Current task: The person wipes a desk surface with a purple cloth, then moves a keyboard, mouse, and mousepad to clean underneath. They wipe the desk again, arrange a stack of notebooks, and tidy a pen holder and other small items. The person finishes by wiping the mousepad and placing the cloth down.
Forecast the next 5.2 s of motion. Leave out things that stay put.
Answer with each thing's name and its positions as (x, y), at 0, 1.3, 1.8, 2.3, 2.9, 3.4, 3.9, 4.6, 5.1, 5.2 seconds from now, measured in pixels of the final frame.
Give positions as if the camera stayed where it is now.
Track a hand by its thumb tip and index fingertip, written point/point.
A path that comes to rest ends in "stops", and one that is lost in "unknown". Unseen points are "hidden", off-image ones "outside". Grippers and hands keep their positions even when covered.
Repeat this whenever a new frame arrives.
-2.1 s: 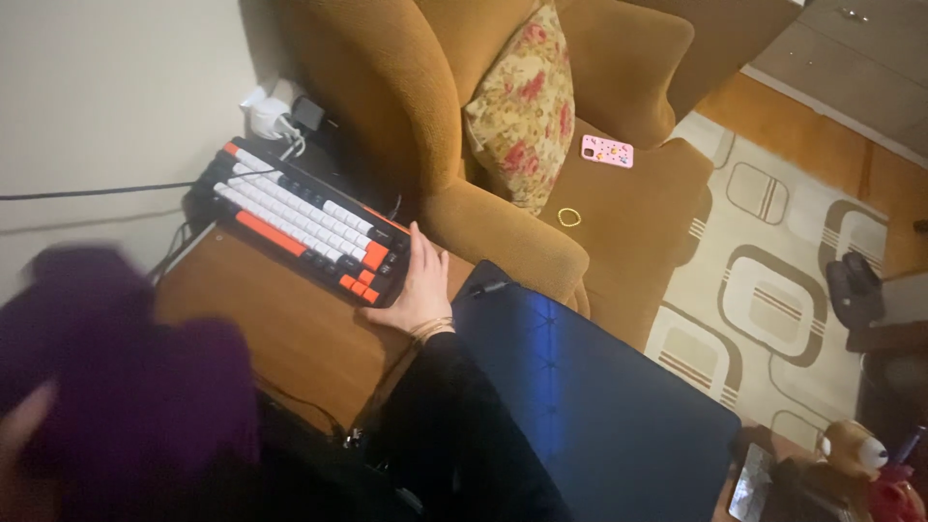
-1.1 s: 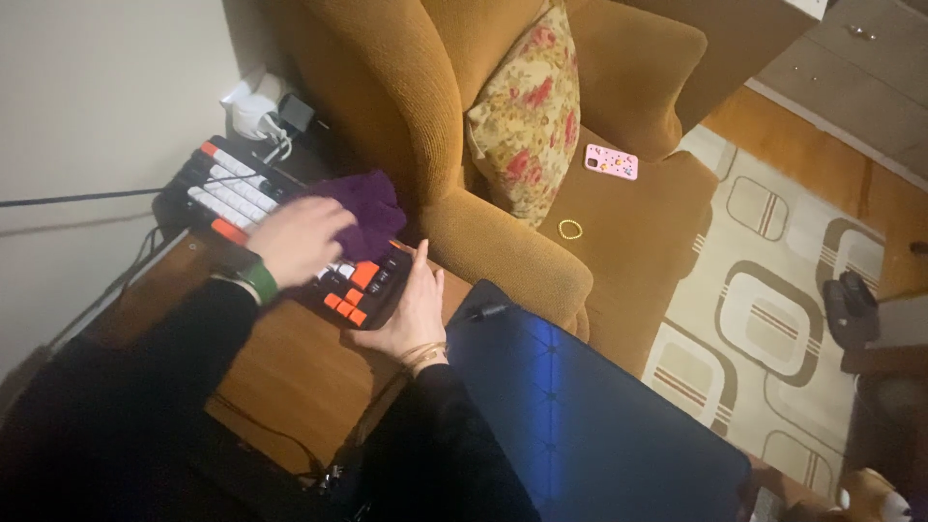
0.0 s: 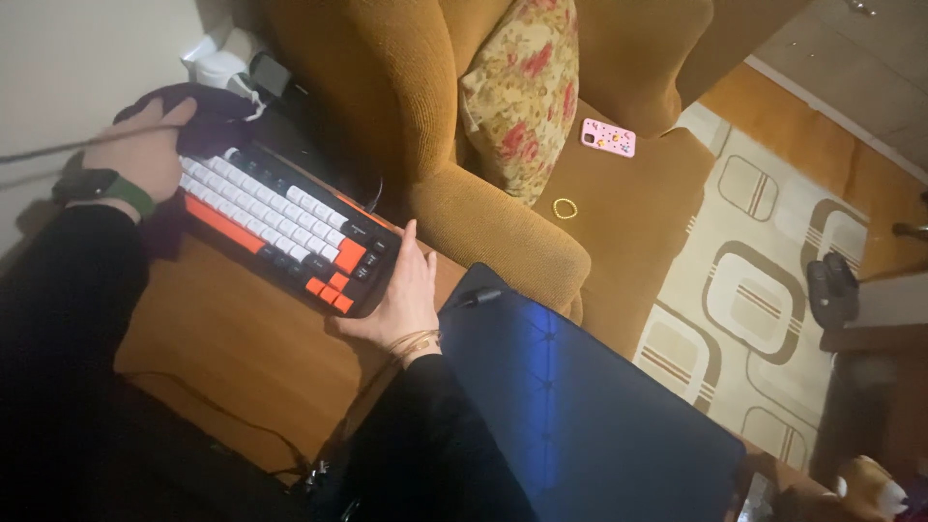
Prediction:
purple cloth: (200, 119) (250, 228) (306, 267) (342, 307) (347, 253) (272, 206) (232, 176) (158, 232) (265, 323) (266, 325)
left hand: (160, 149)/(190, 102) (266, 301)/(271, 248) (327, 338)/(331, 279) (350, 278)/(349, 265) (332, 281)/(370, 258) (228, 240)/(273, 214) (174, 196)/(216, 149) (153, 255)/(137, 271) (262, 348)/(261, 301) (262, 357)/(268, 298)
right hand: (335, 322)/(410, 220) (346, 328)/(425, 220) (350, 327)/(427, 221) (360, 311)/(427, 222) (348, 318)/(431, 218) (343, 324)/(426, 217) (340, 322)/(422, 218) (345, 319)/(423, 217) (344, 326)/(425, 212) (343, 327)/(423, 212)

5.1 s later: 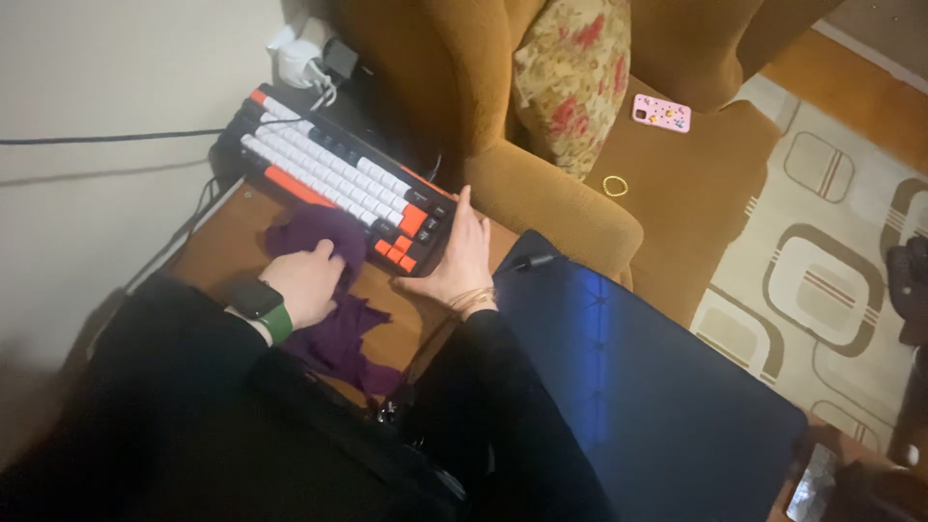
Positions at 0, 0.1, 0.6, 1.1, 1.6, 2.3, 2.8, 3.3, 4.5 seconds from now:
purple cloth: (331, 283) (332, 284) (336, 293) (330, 281) (304, 264) (353, 306) (450, 286) (327, 296) (361, 345)
black, white and orange keyboard: (339, 181) (339, 182) (337, 176) (326, 158) (317, 146) (311, 146) (317, 151) (317, 151) (326, 149)
left hand: (329, 304)/(327, 264) (329, 310)/(333, 260) (328, 314)/(337, 280) (333, 267)/(330, 228) (302, 202)/(292, 173) (393, 198)/(399, 179) (456, 294)/(462, 254) (357, 260)/(354, 217) (352, 328)/(343, 320)
right hand: (399, 284)/(471, 184) (399, 285)/(469, 184) (395, 276)/(455, 189) (392, 240)/(447, 184) (381, 225)/(438, 177) (384, 218)/(430, 183) (384, 225)/(428, 195) (386, 229)/(432, 193) (392, 232)/(447, 185)

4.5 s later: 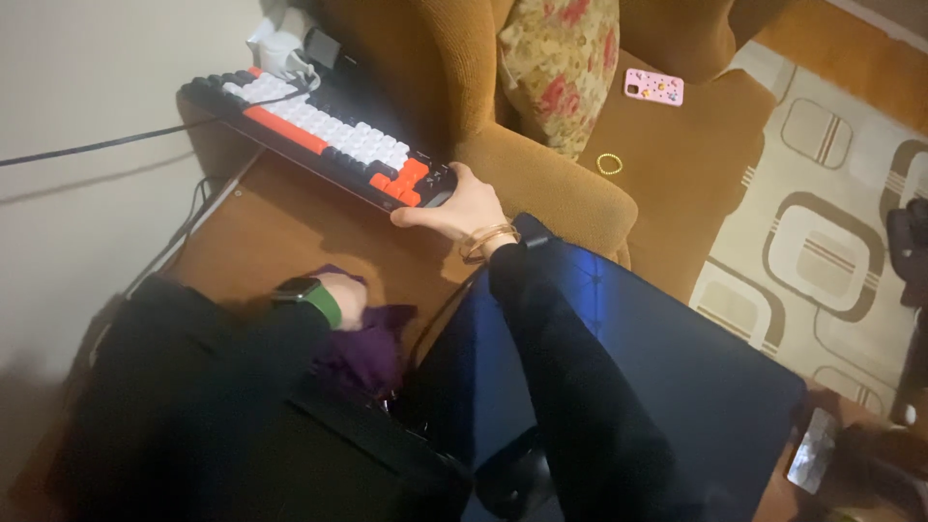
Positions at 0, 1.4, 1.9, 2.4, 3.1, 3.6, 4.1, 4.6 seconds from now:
purple cloth: (365, 336) hidden hidden hidden outside outside (314, 471) (464, 510)
black, white and orange keyboard: (322, 139) (326, 171) (333, 177) (304, 207) stops
right hand: (394, 220)/(446, 171) (396, 268)/(443, 178) (394, 279)/(441, 187) (387, 310)/(474, 204) outside outside outside outside

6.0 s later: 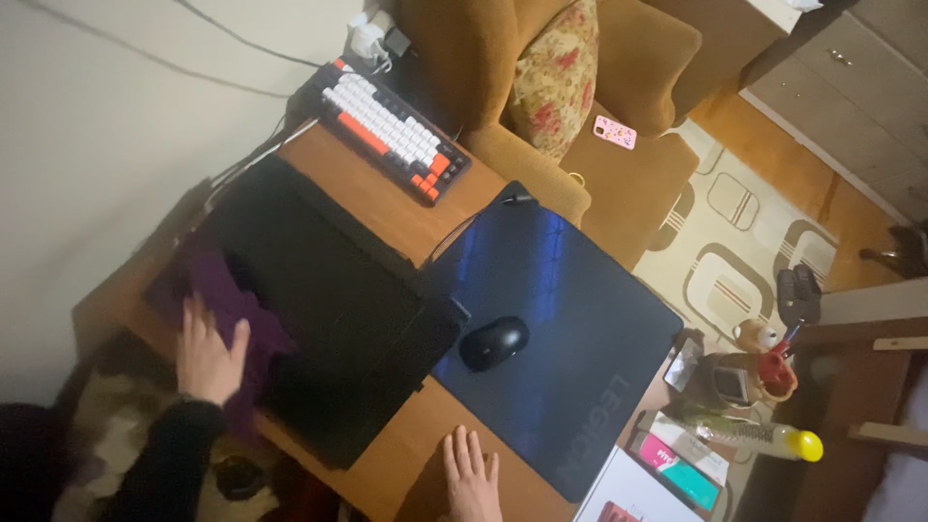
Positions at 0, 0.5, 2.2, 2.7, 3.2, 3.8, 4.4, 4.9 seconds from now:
purple cloth: (232, 319) (273, 393) (306, 431) (321, 455) (331, 453) (336, 445) (412, 474) (392, 483)
left hand: (245, 323)/(205, 298) (291, 416)/(263, 388) (319, 472)/(297, 445) (326, 489)/(317, 455) (332, 488)/(324, 451) (334, 478)/(323, 442) (403, 511)/(402, 471) outside/(381, 486)
right hand: (449, 496)/(449, 440) (442, 510)/(448, 428) (496, 419)/(486, 408) (453, 379)/(448, 390) (451, 386)/(450, 399) (447, 385)/(445, 400) (553, 455)/(534, 463) (526, 452)/(529, 443)

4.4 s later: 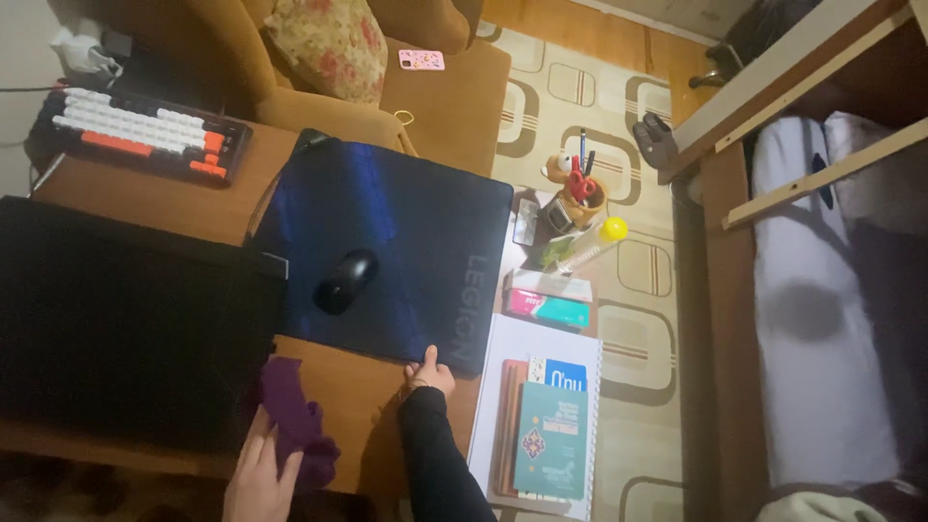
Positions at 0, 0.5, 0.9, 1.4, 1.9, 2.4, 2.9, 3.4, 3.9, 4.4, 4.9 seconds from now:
purple cloth: (294, 421) (294, 444) (285, 479) (286, 480) (291, 461) (305, 455) (314, 425) (413, 395) (428, 430) (381, 420) (431, 351)
black and blue Legion mousepad: (392, 254) (374, 247) stops
left hand: (297, 454)/(283, 422) (301, 480)/(285, 451) (302, 517)/(289, 479) (302, 511)/(287, 480) (308, 499)/(292, 465) (328, 493)/(313, 462) (342, 432)/(315, 405) (438, 413)/(422, 379) (437, 475)/(443, 427) (386, 457)/(389, 412) (439, 377)/(443, 337)
right hand: (437, 349)/(424, 363) (383, 347)/(387, 340) (341, 276)/(320, 254) (360, 295)/(380, 266) (315, 289)/(368, 280) (390, 476)/(412, 460) (429, 511)/(440, 480) (464, 501)/(468, 470) (487, 489)/(487, 467) (507, 472)/(511, 452) (522, 468)/(529, 419)

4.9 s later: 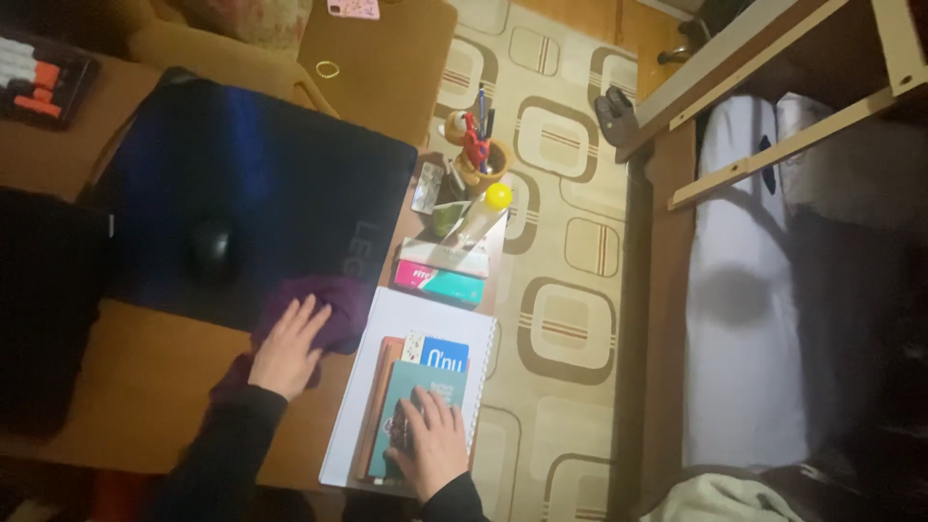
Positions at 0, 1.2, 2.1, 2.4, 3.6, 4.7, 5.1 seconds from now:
purple cloth: (307, 322) (315, 288) (343, 239) (366, 193) (357, 228) (289, 170) (305, 187)
left hand: (315, 351)/(324, 307) (291, 314)/(293, 275) (327, 263)/(344, 232) (359, 210)/(367, 183) (359, 248)/(371, 229) (275, 196)/(292, 170) (314, 218)/(330, 214)
right hand: (391, 454)/(404, 402) (320, 405)/(338, 359) (330, 376)/(332, 352) (333, 382)/(327, 352) (335, 388)/(329, 359) (333, 391)/(332, 364) (345, 384)/(342, 371)

